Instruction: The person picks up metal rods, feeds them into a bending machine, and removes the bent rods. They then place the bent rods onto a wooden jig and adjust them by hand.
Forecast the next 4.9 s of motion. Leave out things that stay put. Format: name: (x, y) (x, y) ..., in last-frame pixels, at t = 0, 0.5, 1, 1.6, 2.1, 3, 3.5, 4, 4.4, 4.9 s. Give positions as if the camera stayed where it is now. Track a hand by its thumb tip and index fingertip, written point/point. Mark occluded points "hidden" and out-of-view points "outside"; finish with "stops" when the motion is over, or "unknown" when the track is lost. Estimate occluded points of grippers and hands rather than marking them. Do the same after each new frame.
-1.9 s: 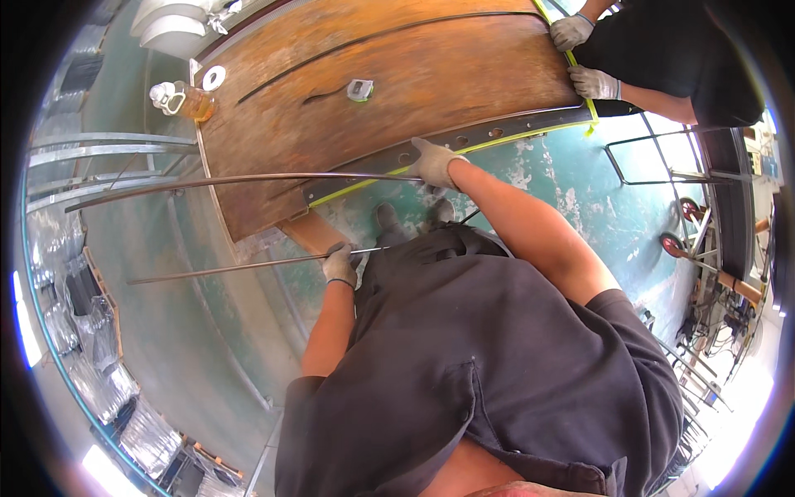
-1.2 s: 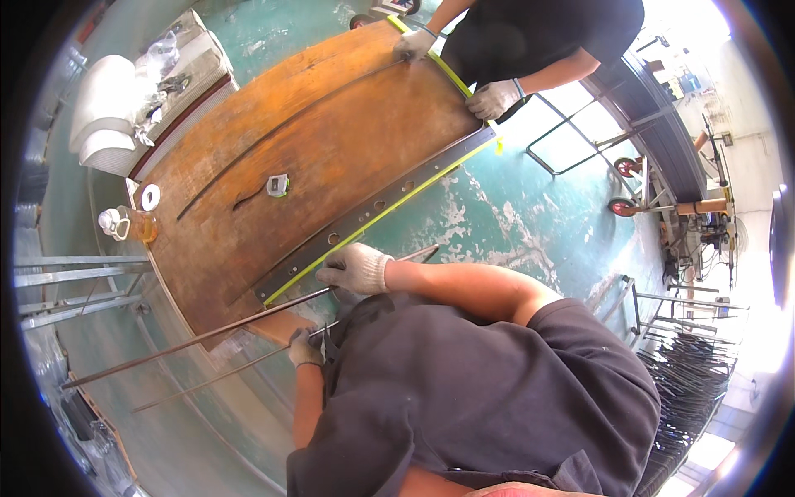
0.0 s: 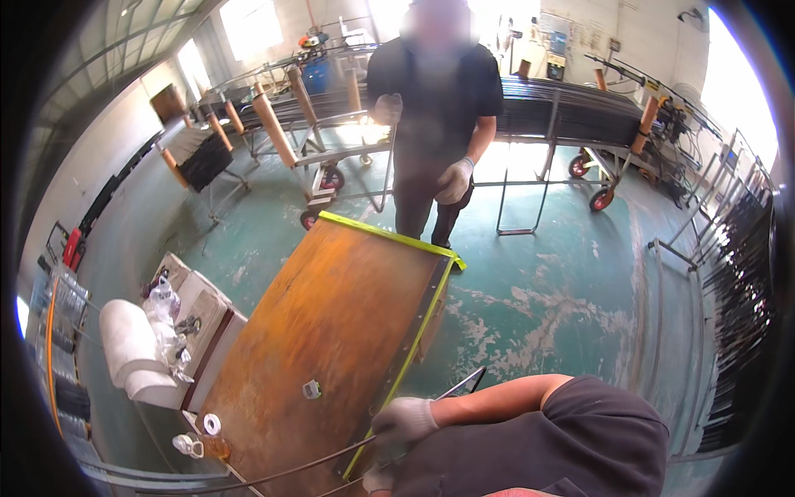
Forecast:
U-shaped bent dark metal rod: (360, 444) (361, 417) (386, 372) (484, 282) (495, 243) (470, 238) (433, 278) (410, 284) (439, 267) (482, 293)
left hand: (381, 464)/(384, 461) (380, 445)/(381, 444) (403, 390)/(400, 384) (445, 254)/(443, 249) (445, 229)/(444, 225) (461, 173)/(460, 172) (425, 190)/(426, 188) (426, 203)/(427, 203) (443, 198)/(444, 196) (487, 241)/(487, 237)
right hand: (380, 441)/(381, 435) (414, 415)/(414, 408) (490, 330)/(488, 325) (538, 228)/(541, 223) (525, 186)/(525, 182) (540, 180)/(532, 171) (527, 134)/(532, 137) (506, 137)/(503, 139) (516, 189)/(512, 192) (562, 214)/(562, 219)

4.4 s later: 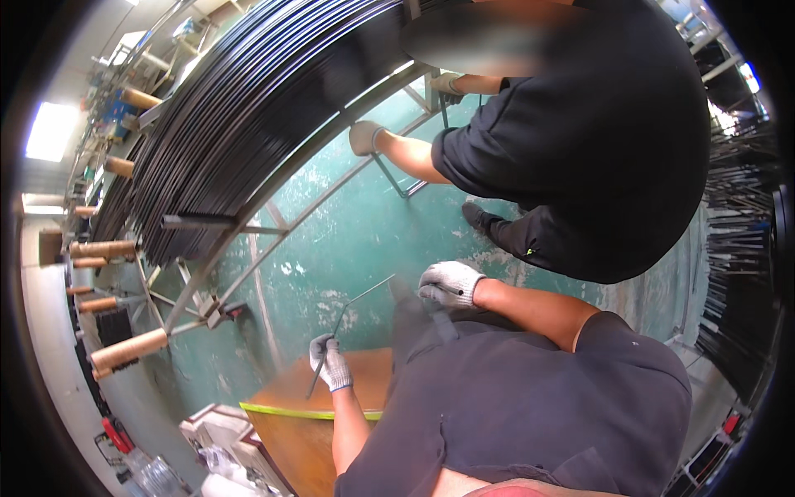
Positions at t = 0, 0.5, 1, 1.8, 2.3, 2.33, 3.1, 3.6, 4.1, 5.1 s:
U-shaped bent dark metal rod: (373, 288) (436, 307) (528, 299) (625, 216) (594, 149) (591, 145) (520, 125) (496, 132) stops
left hand: (332, 342)/(331, 337) (419, 379)/(417, 376) (515, 375)/(514, 371) (624, 259)/(616, 254) (592, 223)/(587, 225) (590, 226)/(585, 229) (618, 231)/(613, 233) (617, 198)/(610, 203) (608, 254)/(603, 255) (532, 418)/(531, 412)
right hand: (428, 291)/(423, 286) (518, 322)/(520, 319) (619, 309)/(617, 310) (708, 200)/(705, 206) (674, 111)/(672, 118) (670, 106)/(668, 112) (558, 33)/(561, 43) (506, 34)/(508, 31) (542, 118)/(545, 117) (449, 331)/(449, 324)

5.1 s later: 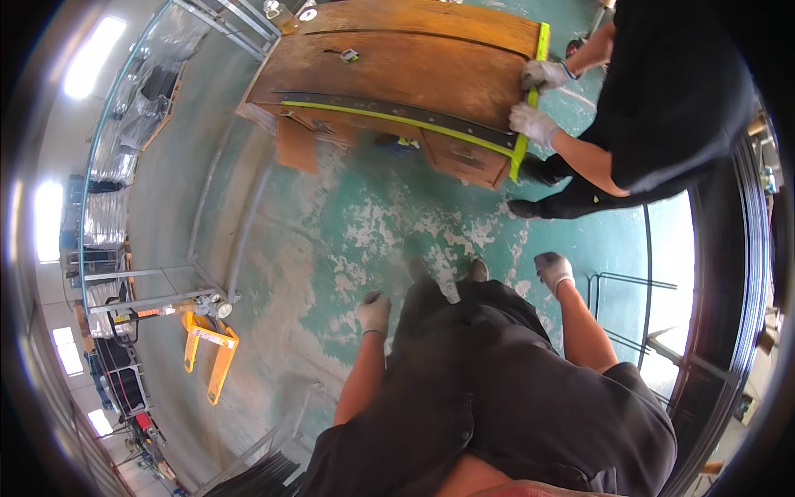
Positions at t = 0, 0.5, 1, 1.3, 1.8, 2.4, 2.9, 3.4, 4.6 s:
left hand: (384, 292)/(386, 292) (349, 208)/(349, 210) (331, 139)/(329, 133) (331, 118)/(326, 108) stops
right hand: (537, 260)/(537, 261) (504, 306)/(510, 308) (478, 188)/(478, 195) (461, 210)/(461, 219) (393, 259)/(399, 270) (420, 233)/(424, 241) (426, 238)/(430, 246) (430, 246)/(432, 251) (417, 235)/(420, 244)

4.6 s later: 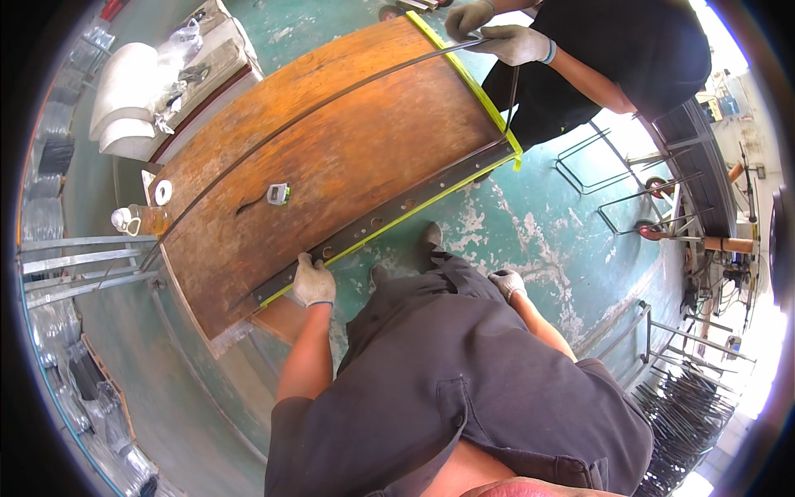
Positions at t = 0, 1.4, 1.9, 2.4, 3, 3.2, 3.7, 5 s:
left hand: (318, 262)/(309, 259) (318, 261)/(310, 258) (319, 262)/(310, 258) (321, 259)/(313, 257) (318, 262)/(309, 259) (318, 262)/(309, 259) (330, 263)/(317, 251) (337, 260)/(317, 244)

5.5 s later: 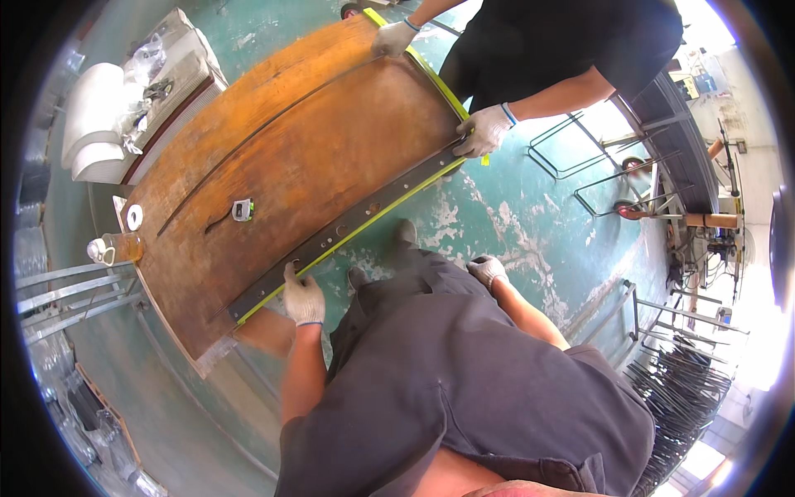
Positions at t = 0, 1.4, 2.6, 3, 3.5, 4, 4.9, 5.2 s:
left hand: (307, 276)/(293, 261) (300, 278)/(295, 268) (296, 274)/(292, 269) (296, 264)/(290, 270) (296, 264)/(290, 267) (295, 262)/(290, 265) (297, 261)/(290, 263) (302, 260)/(294, 261)
right hand: (469, 265)/(472, 266) (461, 269)/(463, 269) (451, 258)/(455, 259) (451, 258)/(454, 259) (455, 263)/(458, 262) (439, 212)/(431, 201) (593, 443)/outside (395, 196)/(383, 177)

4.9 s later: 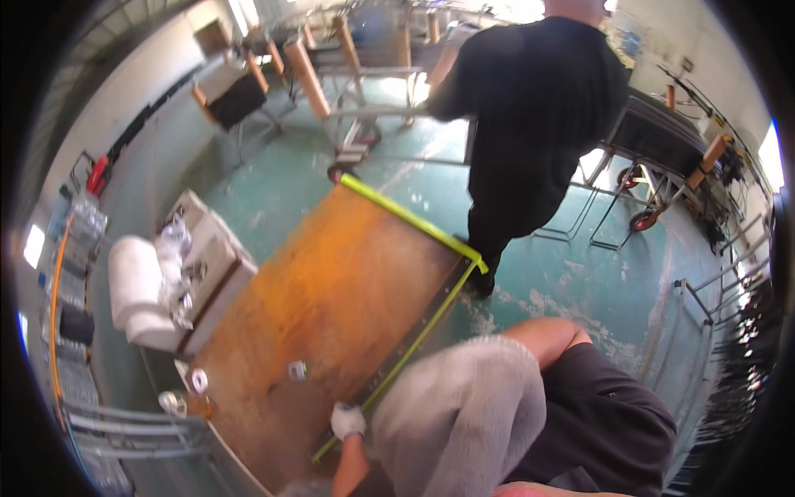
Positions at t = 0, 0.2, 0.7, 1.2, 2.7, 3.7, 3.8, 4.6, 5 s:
left hand: (356, 401)/(351, 404) (360, 399)/(353, 401) (320, 380)/(310, 376) (340, 376)/(331, 369) (334, 375)/(327, 369) (346, 382)/(339, 376) (348, 384)/(342, 380) (387, 439)/(382, 439) (388, 441)/(386, 442)
right hand: (507, 450)/(457, 478) (405, 333)/(393, 321) (534, 364)/(536, 365) (511, 395)/(515, 395) (516, 363)/(518, 363) (509, 379)/(510, 379) (509, 382)/(510, 381) (484, 350)/(485, 350) (494, 355)/(500, 359)

